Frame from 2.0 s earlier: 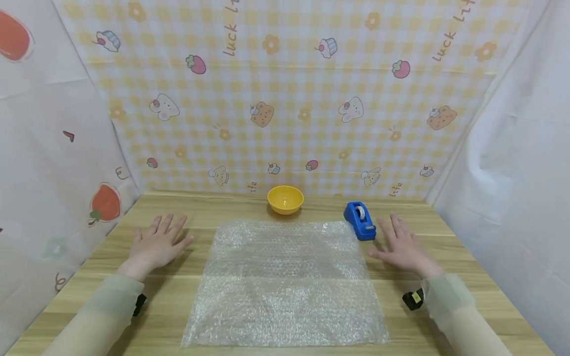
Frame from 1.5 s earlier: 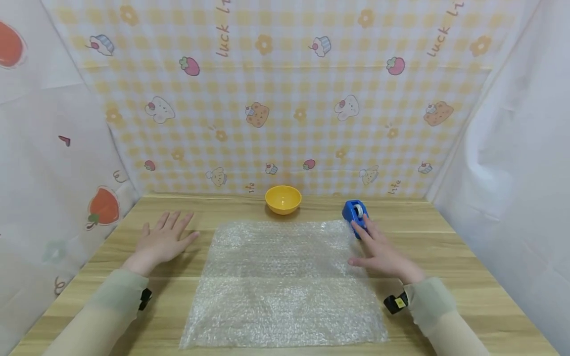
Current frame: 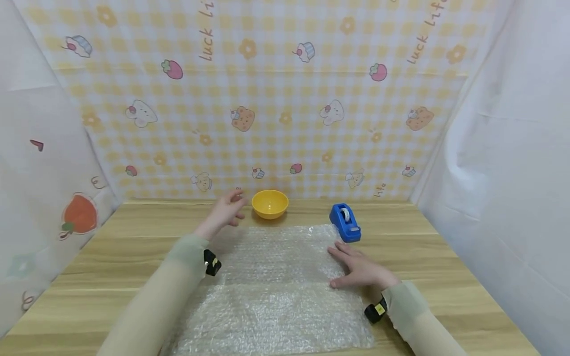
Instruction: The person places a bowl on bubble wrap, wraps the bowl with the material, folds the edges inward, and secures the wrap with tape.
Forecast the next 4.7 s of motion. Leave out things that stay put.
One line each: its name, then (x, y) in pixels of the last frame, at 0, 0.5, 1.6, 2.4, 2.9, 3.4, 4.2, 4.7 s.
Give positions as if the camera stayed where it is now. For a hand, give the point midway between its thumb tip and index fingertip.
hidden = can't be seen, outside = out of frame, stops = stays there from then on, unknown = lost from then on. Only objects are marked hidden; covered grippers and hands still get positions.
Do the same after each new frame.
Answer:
yellow bowl: (270, 204) (270, 204) (270, 204) (269, 203) (265, 204) (269, 207) (269, 224) (275, 238)
left hand: (240, 195) (247, 198) (253, 199) (252, 200) (248, 201) (252, 205) (253, 219) (259, 231)

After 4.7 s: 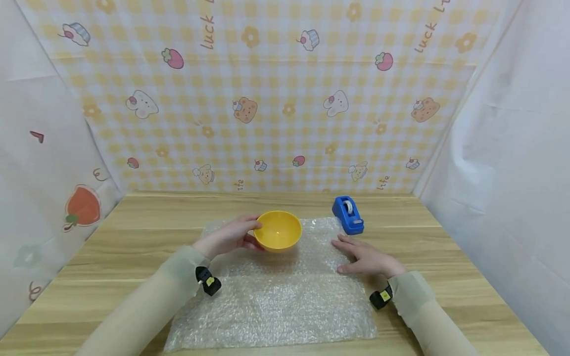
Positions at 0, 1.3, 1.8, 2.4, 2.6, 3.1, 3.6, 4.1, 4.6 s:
yellow bowl: (278, 230) (280, 253) stops
left hand: (261, 223) (264, 241) (264, 243) (262, 244) (260, 242) (248, 236) (243, 238) (240, 242) (236, 259)

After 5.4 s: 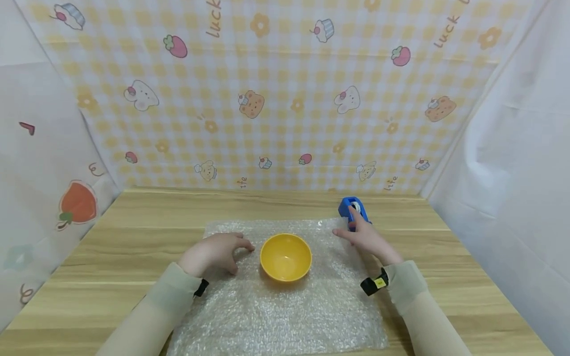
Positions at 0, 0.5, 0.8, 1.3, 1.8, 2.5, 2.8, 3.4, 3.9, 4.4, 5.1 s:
right hand: (340, 218) (338, 226) (336, 232) (334, 231) (329, 227) (320, 224) (316, 234) (300, 246) (287, 262) (280, 271) (279, 276)

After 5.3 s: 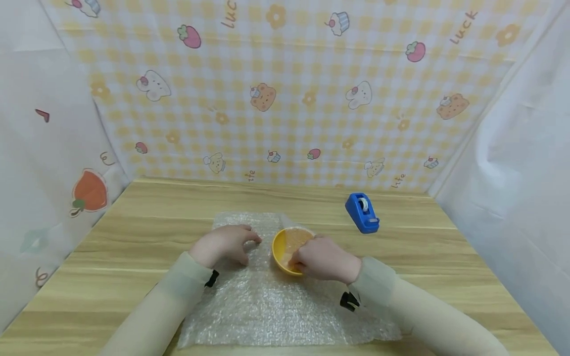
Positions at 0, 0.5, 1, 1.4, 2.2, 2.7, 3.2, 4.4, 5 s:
left hand: (249, 253) (287, 255) (296, 278) (289, 283) (298, 273) (300, 278) (302, 277) (297, 281) (295, 281)
right hand: (289, 269) (291, 270) (286, 274) (321, 243) (343, 264) (339, 275) (334, 273) (339, 281) (337, 274)

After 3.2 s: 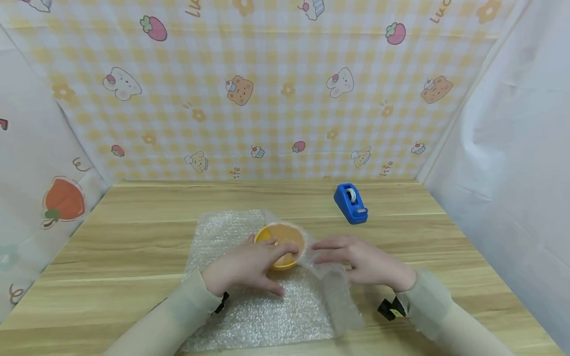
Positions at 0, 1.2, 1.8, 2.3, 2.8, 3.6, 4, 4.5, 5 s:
left hand: (289, 274) (283, 278) (282, 278) (281, 274) (289, 267) (287, 267) (285, 271) (275, 270) (259, 281)
right hand: (320, 268) (326, 276) (324, 269) (307, 246) (305, 246) (292, 235) (285, 251) (277, 256) (276, 264)

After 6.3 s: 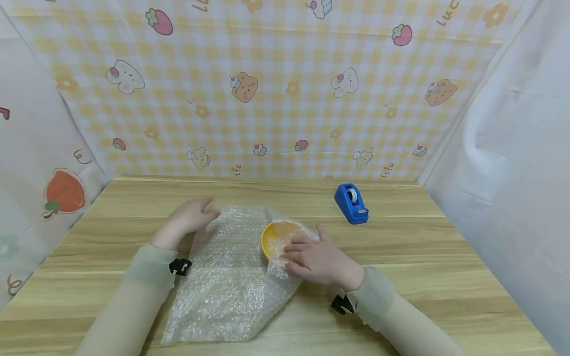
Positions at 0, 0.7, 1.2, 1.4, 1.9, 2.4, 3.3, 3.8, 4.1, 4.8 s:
clear bubble wrap sheet: (253, 273) (253, 273) (252, 272) (253, 272) (252, 272) (254, 273) (260, 280) (261, 284) (261, 288) (262, 291)
left hand: (211, 203) (211, 200) (212, 199) (217, 209) (226, 205) (245, 213) (279, 240) (285, 257) (284, 267) (287, 268)
right hand: (278, 263) (278, 263) (278, 264) (278, 264) (278, 264) (278, 264) (278, 262) (276, 262) (279, 266) (281, 275)

